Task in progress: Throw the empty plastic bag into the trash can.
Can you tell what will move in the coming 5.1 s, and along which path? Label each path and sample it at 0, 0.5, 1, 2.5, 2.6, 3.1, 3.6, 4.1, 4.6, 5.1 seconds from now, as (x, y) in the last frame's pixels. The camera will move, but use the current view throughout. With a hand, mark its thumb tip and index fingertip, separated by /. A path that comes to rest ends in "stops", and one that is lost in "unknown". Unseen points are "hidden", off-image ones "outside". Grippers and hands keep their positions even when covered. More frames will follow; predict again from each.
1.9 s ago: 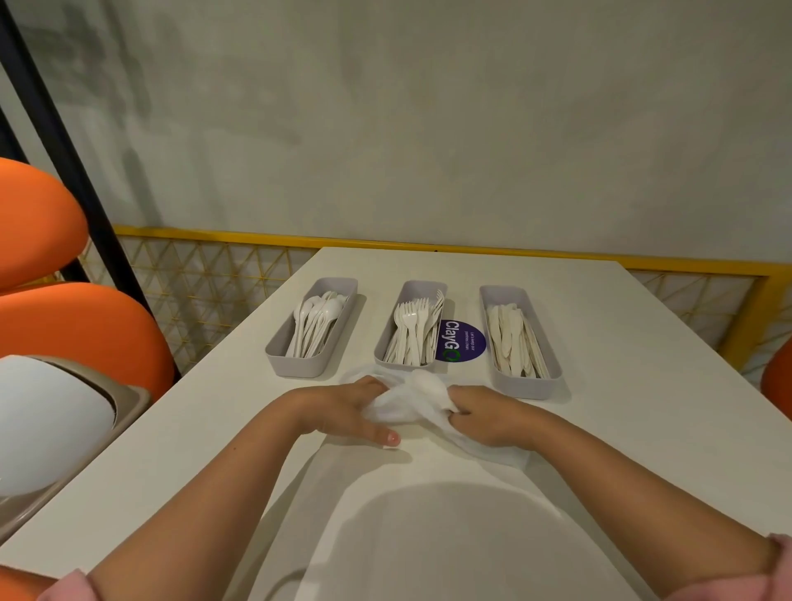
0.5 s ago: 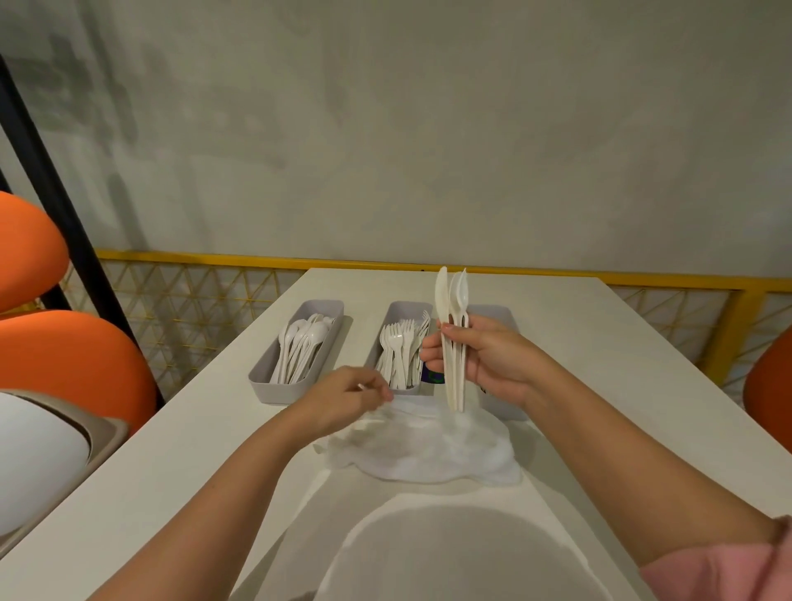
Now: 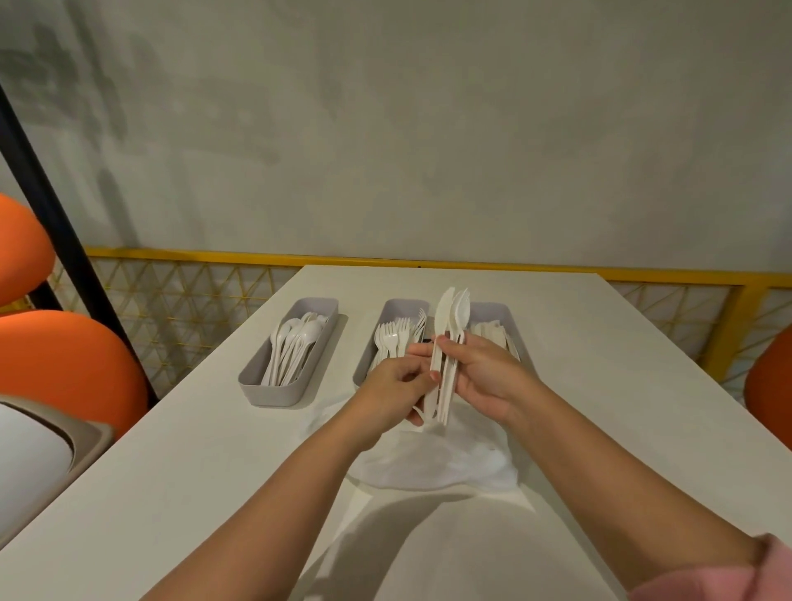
white plastic bag: (427, 454) (427, 454) (427, 454) (427, 454) (427, 454) (427, 454) (427, 454) (427, 454) (405, 445) (416, 453)
white plastic knife: (437, 353) (468, 352) hidden hidden hidden hidden hidden hidden hidden hidden
white plastic spoon: (453, 353) (507, 349) (516, 356) (281, 342) (282, 347) hidden hidden hidden hidden hidden
white plastic fork: (450, 357) (511, 352) (527, 362) (402, 362) (404, 362) (406, 317) (396, 344) hidden hidden hidden
left hand: (437, 372)/(448, 386) (470, 364)/(471, 379) (490, 361)/(492, 373) (277, 354)/(276, 359) (269, 362)/(273, 364) (323, 349)/(328, 350) (356, 370)/(354, 368) (348, 357)/(345, 368) (354, 444)/(314, 396) (339, 449)/(345, 411)
right hand: (435, 339)/(422, 338) (487, 332)/(473, 335) (503, 340)/(494, 344) (388, 343)/(384, 351) (392, 339)/(385, 346) (405, 308)/(396, 306) (394, 335)/(397, 335) (398, 337)/(405, 317) (456, 442)/(463, 395) (512, 444)/(490, 414)

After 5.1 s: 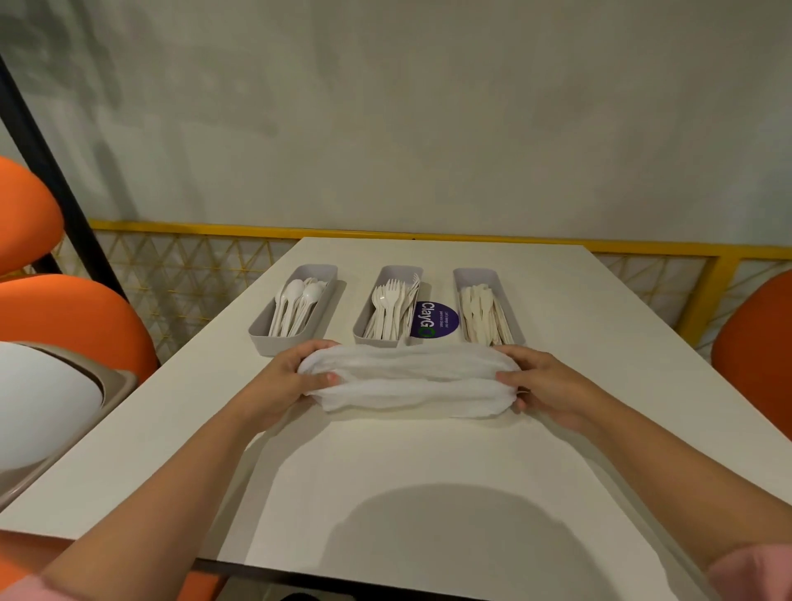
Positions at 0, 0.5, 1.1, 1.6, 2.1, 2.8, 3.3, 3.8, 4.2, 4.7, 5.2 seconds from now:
white plastic bag: (411, 379) (433, 405) (392, 429) (457, 401) (448, 455) (447, 369) (436, 355) (342, 197) (132, 142) (75, 280) (35, 379)
white trash can swing lid: (41, 403) (41, 403) (41, 403) (41, 403) (41, 403) (41, 403) (41, 403) (41, 403) (41, 403) (16, 414) outside
left hand: (344, 380)/(348, 353) (344, 414)/(356, 422) (387, 404)/(400, 412) (455, 406)/(457, 372) (461, 457)/(457, 406) (424, 361)/(429, 372) (413, 364)/(415, 365) (339, 255)/(332, 265) (193, 233)/(210, 240) outside (51, 413)/(51, 413)
right hand: (494, 380)/(476, 356) (523, 383)/(492, 385) (361, 449)/(377, 392) (422, 388)/(403, 379) (455, 432)/(419, 379) (473, 366)/(478, 365) (455, 382)/(459, 390) (364, 275)/(362, 277) (182, 235)/(191, 244) (33, 316)/(43, 310) (93, 323)/(95, 323)

